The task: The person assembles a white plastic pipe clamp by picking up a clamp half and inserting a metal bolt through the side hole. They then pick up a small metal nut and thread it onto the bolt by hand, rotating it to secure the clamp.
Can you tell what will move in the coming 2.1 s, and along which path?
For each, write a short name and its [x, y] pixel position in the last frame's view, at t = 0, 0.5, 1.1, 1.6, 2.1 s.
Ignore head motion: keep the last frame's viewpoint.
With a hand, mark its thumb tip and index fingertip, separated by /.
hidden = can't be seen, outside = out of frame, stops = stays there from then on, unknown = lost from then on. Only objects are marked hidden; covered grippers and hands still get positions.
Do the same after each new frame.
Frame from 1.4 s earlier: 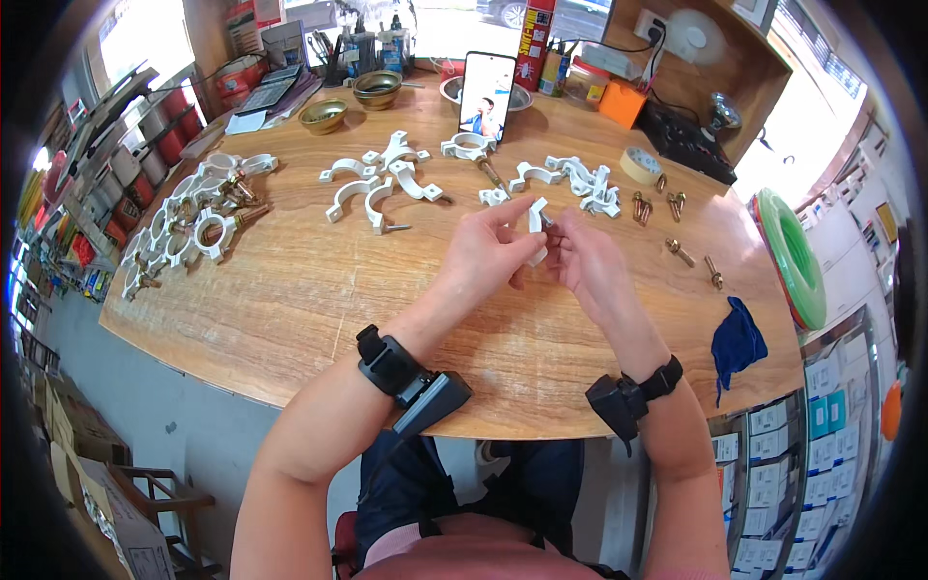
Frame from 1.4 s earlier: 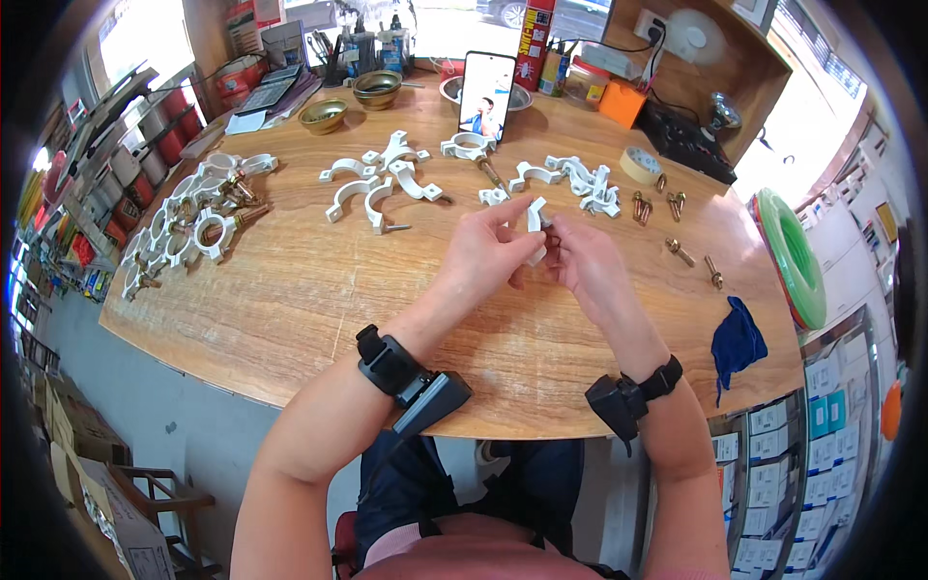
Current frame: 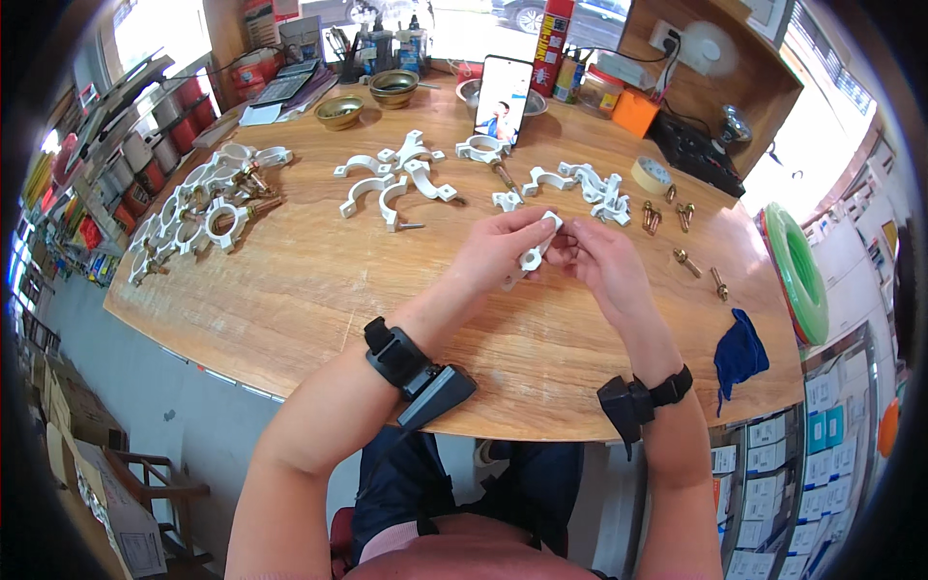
white plastic clamp half: [538, 246] [553, 254] [549, 250] [546, 238] [505, 263]
left hand: [546, 217]/[557, 221] [562, 219]/[582, 226] [561, 229]/[575, 225] [572, 244]/[574, 228] [526, 211]/[526, 225]
right hand: [579, 221]/[556, 228] [585, 222]/[560, 229] [583, 225]/[557, 230] [584, 221]/[568, 234] [576, 252]/[587, 259]

